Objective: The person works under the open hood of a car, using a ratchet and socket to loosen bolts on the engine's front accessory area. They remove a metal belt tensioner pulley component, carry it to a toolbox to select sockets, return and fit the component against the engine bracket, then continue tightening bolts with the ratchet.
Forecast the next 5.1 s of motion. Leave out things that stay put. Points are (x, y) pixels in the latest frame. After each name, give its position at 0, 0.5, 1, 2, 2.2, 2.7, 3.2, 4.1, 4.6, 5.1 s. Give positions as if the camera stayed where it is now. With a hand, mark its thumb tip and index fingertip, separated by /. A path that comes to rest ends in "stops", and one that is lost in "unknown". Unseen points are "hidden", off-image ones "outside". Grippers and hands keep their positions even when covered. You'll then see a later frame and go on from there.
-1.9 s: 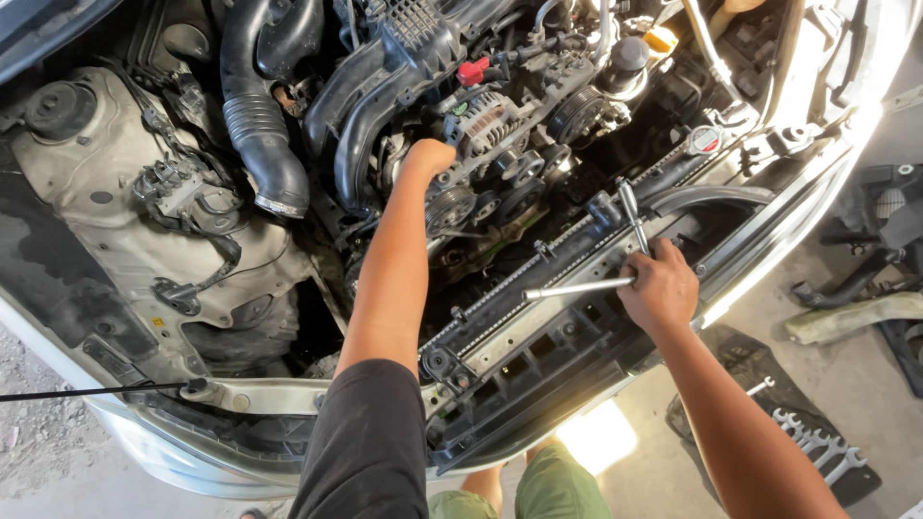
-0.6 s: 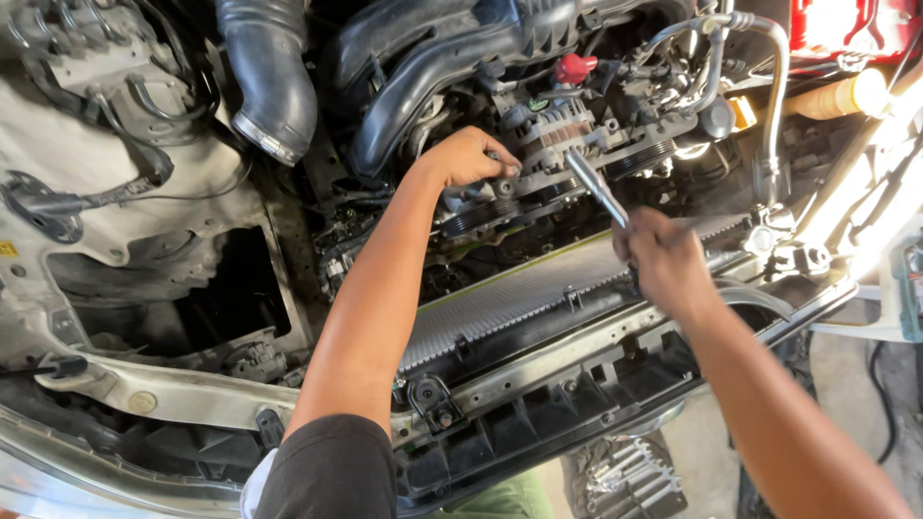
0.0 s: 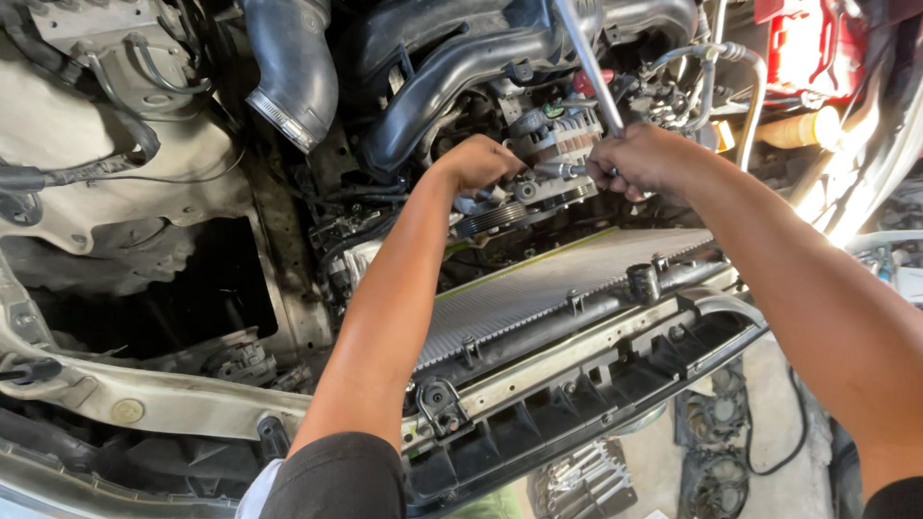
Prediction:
chrome socket wrench with extension: (606, 108) (579, 79) (519, 169) (551, 214) (576, 223) (579, 158) (671, 137) (654, 450) (619, 397) (615, 393)
left hand: (532, 166)/(527, 176) (527, 167)/(518, 179) (524, 165)/(515, 178) (552, 159)/(514, 188) (552, 153)/(516, 182) (549, 138)/(527, 175) (537, 178)/(524, 181) (520, 172)/(489, 172) (512, 164)/(491, 150) (518, 170)/(493, 148)
right hand: (599, 161)/(601, 182) (582, 150)/(583, 162) (557, 177)/(581, 172) (560, 184)/(566, 150) (564, 187)/(567, 118) (617, 162)/(577, 145) (705, 151)/(685, 130) (640, 399)/(617, 399) (635, 383)/(611, 387) (631, 380)/(609, 383)

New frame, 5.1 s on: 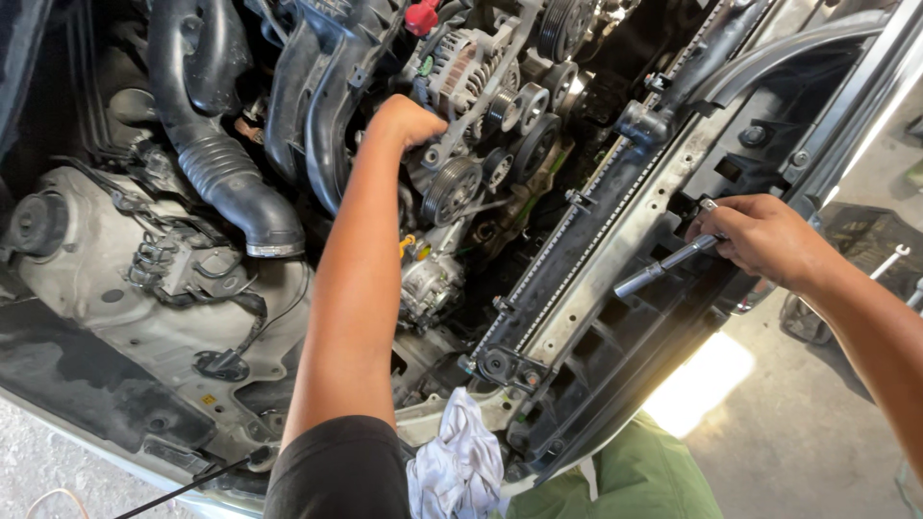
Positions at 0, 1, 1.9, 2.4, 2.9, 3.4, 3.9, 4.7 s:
chrome socket wrench with extension: (702, 245) (697, 245) (687, 246) (684, 245) (681, 247) stops
left hand: (451, 125)/(426, 126) (447, 118)/(434, 140) (444, 119)/(427, 142) (439, 121)/(429, 141) (437, 122)/(428, 141) (442, 122)/(428, 137) (437, 126)/(412, 145) (441, 126)/(425, 146)
right hand: (709, 219)/(692, 238) (708, 216)/(696, 238) (690, 222)/(693, 228) (683, 223)/(696, 218) (681, 222)/(698, 214) stops

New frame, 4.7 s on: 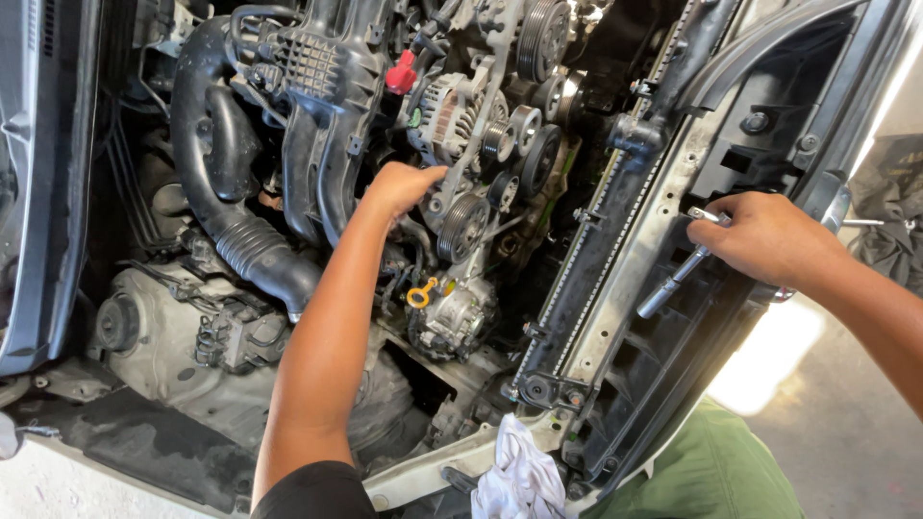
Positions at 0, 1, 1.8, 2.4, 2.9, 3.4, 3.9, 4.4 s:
left hand: (443, 171)/(431, 190) (436, 168)/(430, 191) (434, 172)/(426, 197) (434, 170)/(423, 194) (433, 194)/(437, 177) (443, 177)/(437, 197) (446, 180)/(424, 190) (441, 172)/(441, 200)

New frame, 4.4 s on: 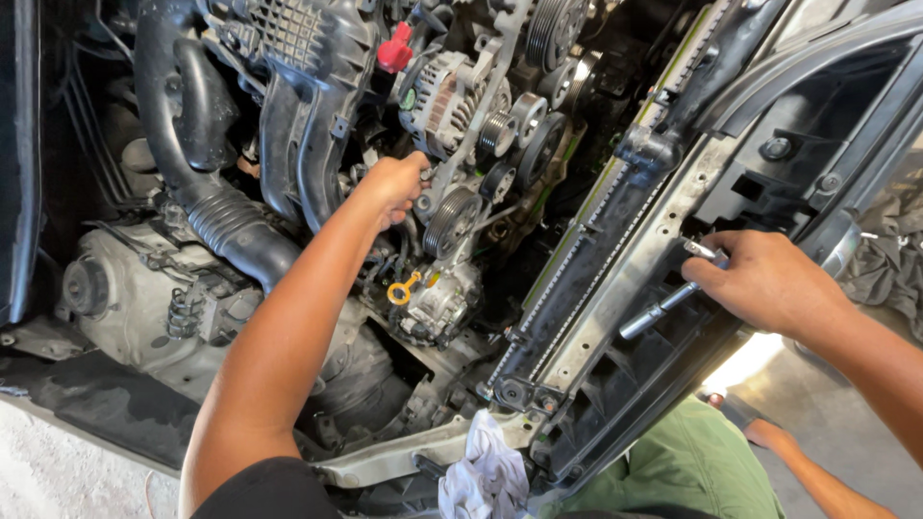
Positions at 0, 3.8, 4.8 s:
chrome socket wrench with extension: (691, 288) (677, 249) (678, 253)
left hand: (428, 158)/(427, 187) (440, 152)/(431, 160) (433, 164)/(424, 187)
right hand: (690, 267)/(712, 245) (613, 261)/(631, 241) (611, 263)/(626, 244)

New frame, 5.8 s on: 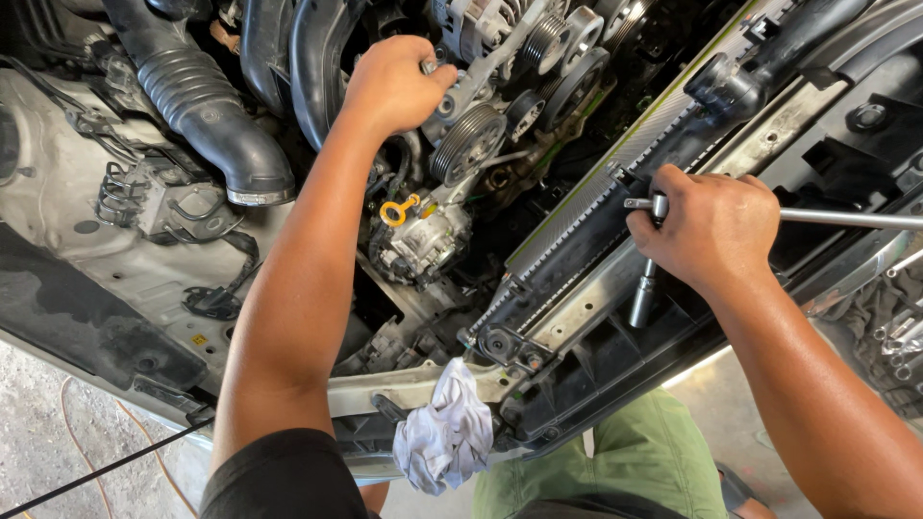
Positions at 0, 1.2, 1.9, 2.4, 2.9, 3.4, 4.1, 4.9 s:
chrome socket wrench with extension: (721, 211) (716, 211) (717, 211) (716, 210) (719, 210) (716, 212) (736, 218) outside
left hand: (452, 69)/(429, 77) (452, 62)/(438, 105) (460, 70)/(438, 99) (457, 66)/(441, 100) (457, 64)/(433, 100) (477, 38)/(457, 49) (465, 31)/(444, 61) (440, 43)/(424, 71)
right hand: (641, 214)/(664, 197) (641, 211)/(664, 193) (643, 211)/(668, 197) (642, 212)/(667, 194) (639, 215)/(665, 196) (643, 214)/(669, 199) (658, 212)/(684, 205) outside

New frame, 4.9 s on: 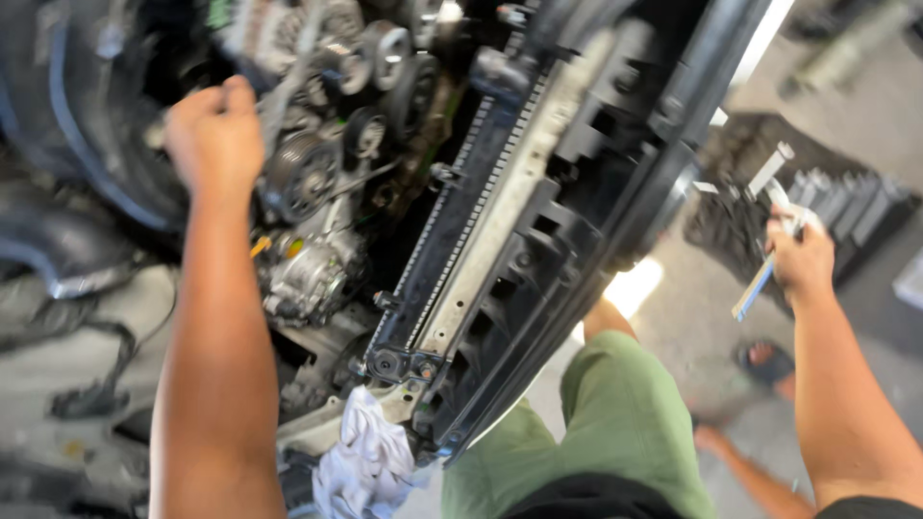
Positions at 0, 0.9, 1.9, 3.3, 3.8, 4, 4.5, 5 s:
long grey metal bracket: (280, 101) (280, 101) (280, 101) (305, 131) (322, 126) (331, 131) stops
steel bolt: hidden hidden (248, 102) (218, 230) (216, 234) (215, 233) (222, 230) (235, 226)
left hand: (236, 82)/(232, 111) (231, 86)/(241, 126) (260, 117)/(258, 110) (226, 242)/(239, 253) (221, 249)/(235, 255) (218, 249)/(233, 252) (226, 246)/(238, 253) (242, 243)/(250, 253)
right hand: (770, 212)/(771, 200) (718, 83)/(733, 71) (224, 75)/(241, 59) (305, 160)/(249, 136) (318, 155)/(268, 132) (327, 157)/(278, 134) (325, 162)/(277, 141) (317, 178)/(300, 136)

